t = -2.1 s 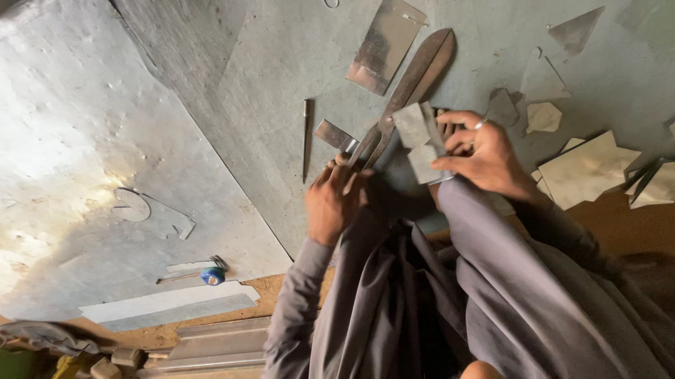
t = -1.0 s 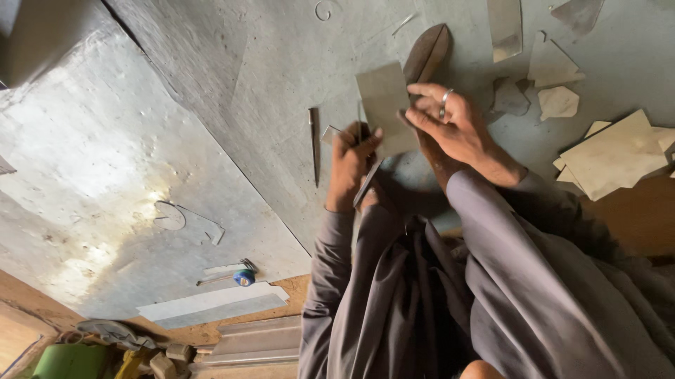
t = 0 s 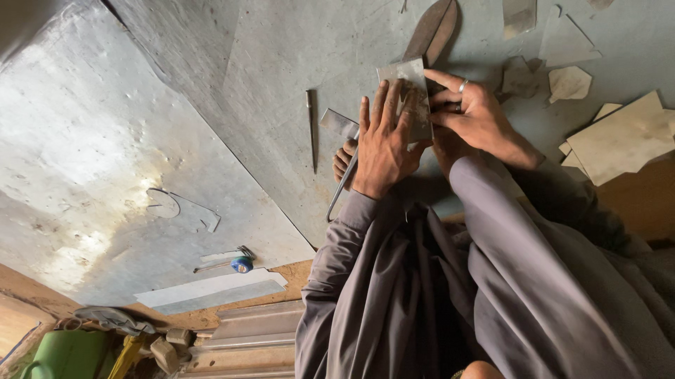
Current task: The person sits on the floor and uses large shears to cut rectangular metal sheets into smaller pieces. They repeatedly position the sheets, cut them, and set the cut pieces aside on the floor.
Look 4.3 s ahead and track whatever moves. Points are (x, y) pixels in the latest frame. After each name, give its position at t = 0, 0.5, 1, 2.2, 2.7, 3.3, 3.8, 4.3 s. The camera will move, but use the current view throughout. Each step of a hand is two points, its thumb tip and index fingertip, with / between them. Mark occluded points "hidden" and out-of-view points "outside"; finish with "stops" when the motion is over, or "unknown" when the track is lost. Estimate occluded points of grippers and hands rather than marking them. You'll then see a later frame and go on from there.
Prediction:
notched metal template: (412, 100) (412, 103) (413, 102) hidden hidden (454, 36) (450, 42) (447, 58)
small rectangular metal plate: (405, 102) (403, 100) (404, 101) (432, 39) (435, 46) (435, 39) (440, 36) (436, 52)
left hand: (429, 139)/(412, 89) (428, 142)/(412, 89) (428, 142)/(413, 89) (359, 215)/(354, 202) (352, 217)/(356, 207) (353, 205)/(340, 198) (354, 193)/(337, 196) (371, 189)/(342, 179)
right hand: (435, 116)/(425, 71) (433, 116)/(423, 72) (425, 123)/(424, 66) (446, 68)/(479, 5) (442, 73)/(477, 16) (436, 72)/(476, 14) (440, 72)/(479, 13) (434, 87)/(470, 29)

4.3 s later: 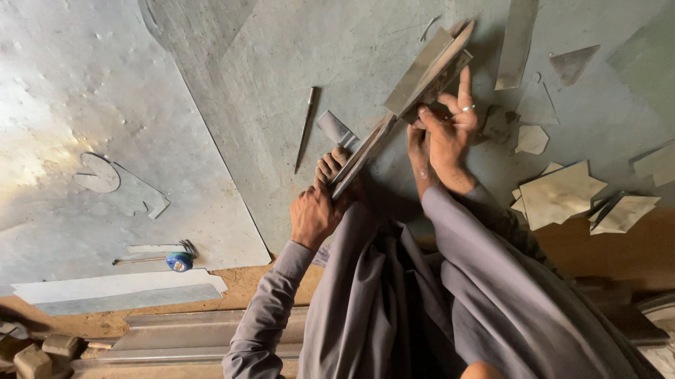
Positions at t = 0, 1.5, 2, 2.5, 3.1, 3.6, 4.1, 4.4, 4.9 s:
large metal shears: (389, 120) (380, 126) (376, 122) (368, 98) (434, 66) stops
notched metal template: (441, 89) (441, 122) (436, 117) (432, 122) (412, 120) (344, 144) (348, 143) (350, 152) (325, 169)
small rectangular metal plate: (435, 82) hidden hidden (443, 132) (439, 111) hidden hidden hidden hidden
left hand: (348, 197)/(318, 183) (321, 219)/(308, 192) (320, 201)/(304, 200) (340, 193)/(309, 192) (399, 118)/(398, 123) (333, 136)/(335, 148) (346, 136)/(349, 145) (348, 147)/(349, 154) (322, 162)/(323, 170)
right hand: (425, 113)/(464, 71) (455, 123)/(476, 130) (455, 122)/(448, 112) (445, 140)/(449, 95) (443, 135)/(451, 107) (519, 68)/(536, 52) unknown

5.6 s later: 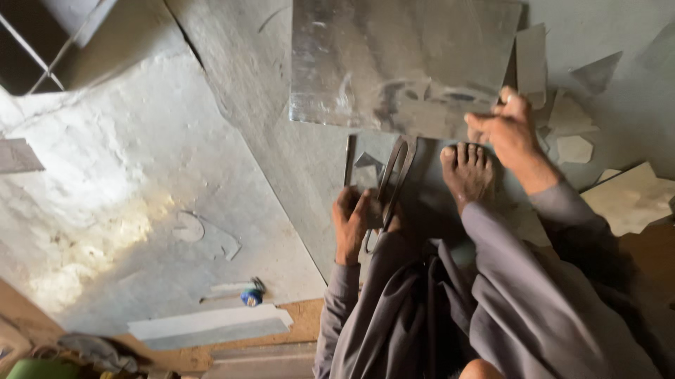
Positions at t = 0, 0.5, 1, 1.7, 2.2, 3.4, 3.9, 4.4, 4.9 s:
large metal shears: (406, 144) (406, 144) (406, 144) (406, 144) (406, 144) hidden (397, 163) (383, 177) (381, 170)
notched metal template: (368, 193) (346, 182) (341, 219) (430, 141) (429, 144) (427, 145) (479, 115) (492, 60) (498, 53)
large shiny metal sheet: (403, 65) (339, 127) (414, 139) (367, 130) (372, 124) (375, 126) (420, 102) (428, 68) (443, 67)
left hand: (368, 192)/(366, 201) (347, 185)/(347, 185) (314, 197)/(320, 196) (410, 154)/(420, 131) (408, 155)/(412, 140) (411, 160)/(419, 141) (375, 231)/(369, 205) (360, 275)/(360, 267) (371, 270)/(364, 249)
right hand: (466, 115)/(481, 98) (435, 209)/(427, 204) (486, 132)/(498, 93) (460, 136)/(454, 133) (462, 147)/(457, 137) (432, 152)/(453, 135) (487, 121)/(509, 107) (505, 68)/(545, 44) (503, 71)/(540, 44)

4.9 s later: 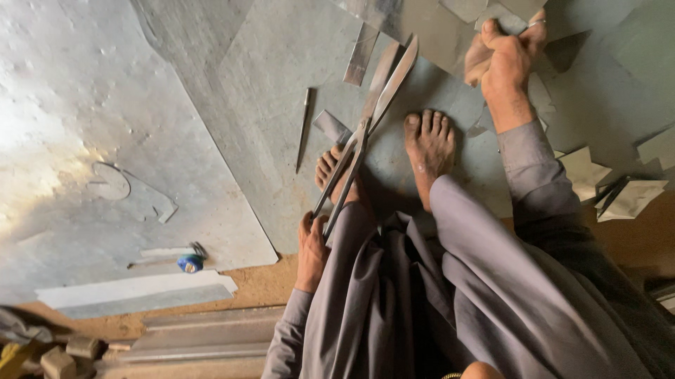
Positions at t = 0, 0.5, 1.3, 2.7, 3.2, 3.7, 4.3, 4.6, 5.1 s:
large metal shears: (364, 124) (377, 107) (382, 104) (384, 101) (388, 95) (390, 91) (397, 94) (396, 89) (399, 84)
notched metal template: (485, 11) (462, 38) (465, 36) (468, 35) (472, 29) (482, 29) (481, 36) (478, 32) (484, 36)
large shiny metal sheet: (427, 19) (399, 38) (416, 43) (427, 37) (429, 25) (438, 20) (442, 22) (438, 21) (438, 15)
left hand: (332, 237)/(326, 215) (328, 238)/(335, 212) (330, 239)/(337, 213) (337, 204)/(321, 208) (339, 202)/(325, 203) (337, 197)/(320, 199) (353, 196)/(330, 195) (349, 193)/(332, 190) (342, 186)/(327, 190)
right hand: (488, 31)/(526, 8) (471, 51)/(500, 43) (473, 47)/(504, 31) (476, 46)/(505, 36) (481, 43)/(507, 39) (489, 47)/(517, 43) (483, 47)/(506, 36) (483, 48)/(507, 42) (490, 49)/(514, 47)

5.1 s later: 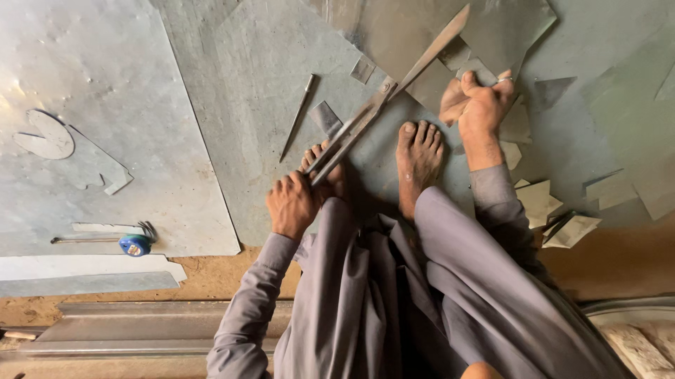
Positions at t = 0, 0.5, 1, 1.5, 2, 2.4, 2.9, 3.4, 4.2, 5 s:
large metal shears: (387, 88) (372, 84) (391, 98) (388, 101) (381, 104) (377, 106) (369, 110) (382, 99) (443, 59) (395, 156)
notched metal template: (466, 63) (474, 70) (454, 85) (451, 86) (450, 83) (449, 85) (442, 90) (444, 91) (448, 99) (199, 74)
large shiny metal sheet: (430, 34) (424, 39) (404, 31) (401, 31) (390, 33) (386, 31) (373, 33) (362, 4) stops
rectangular shiny metal panel: hidden hidden hidden hidden hidden hidden hidden (470, 72) (471, 74) (453, 69)
left hand: (315, 180)/(296, 182) (283, 153)/(271, 157) (335, 187)/(313, 177) (327, 182)/(306, 164) (324, 170)/(306, 167) (334, 168)/(313, 145) (331, 163)/(316, 143) (330, 163)/(313, 160) (350, 142)/(333, 133) (199, 82)/(164, 75)
right hand: (469, 77)/(488, 80) (478, 81)/(499, 72) (457, 95)/(473, 100) (456, 97)/(471, 105) (456, 94)/(471, 105) (455, 95)/(469, 105) (446, 102)/(460, 104) (449, 103)/(465, 110) (449, 107)/(463, 104) (451, 90)/(457, 95)

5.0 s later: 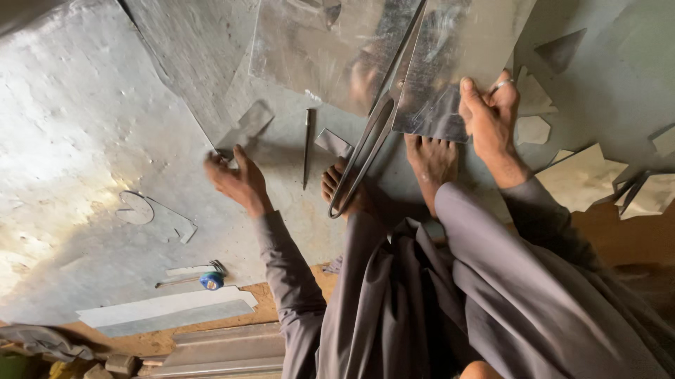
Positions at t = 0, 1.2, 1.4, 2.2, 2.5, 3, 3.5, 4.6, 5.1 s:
notched metal template: (244, 131) (222, 131) stops
large shiny metal sheet: (327, 51) (345, 108) (343, 103) (326, 105) (325, 103) (322, 101) stops
rectangular shiny metal panel: (462, 58) (456, 77) (414, 103) (388, 93) (387, 95) (385, 99) (385, 102) (386, 97) (385, 97)
left hand: (243, 138)/(220, 140) (317, 141)/(314, 151) (354, 151)/(321, 125) (392, 161)/(382, 103) (393, 161)/(381, 103) (389, 161)/(378, 108) (393, 160)/(378, 111) stops
right hand: (464, 81)/(476, 83) (465, 97)/(488, 104) (431, 113)/(450, 112) (431, 115)/(430, 69) (429, 116)/(428, 71) (428, 116)/(426, 72) (429, 115)/(428, 66) (429, 116)/(428, 66) (431, 113)/(435, 62)

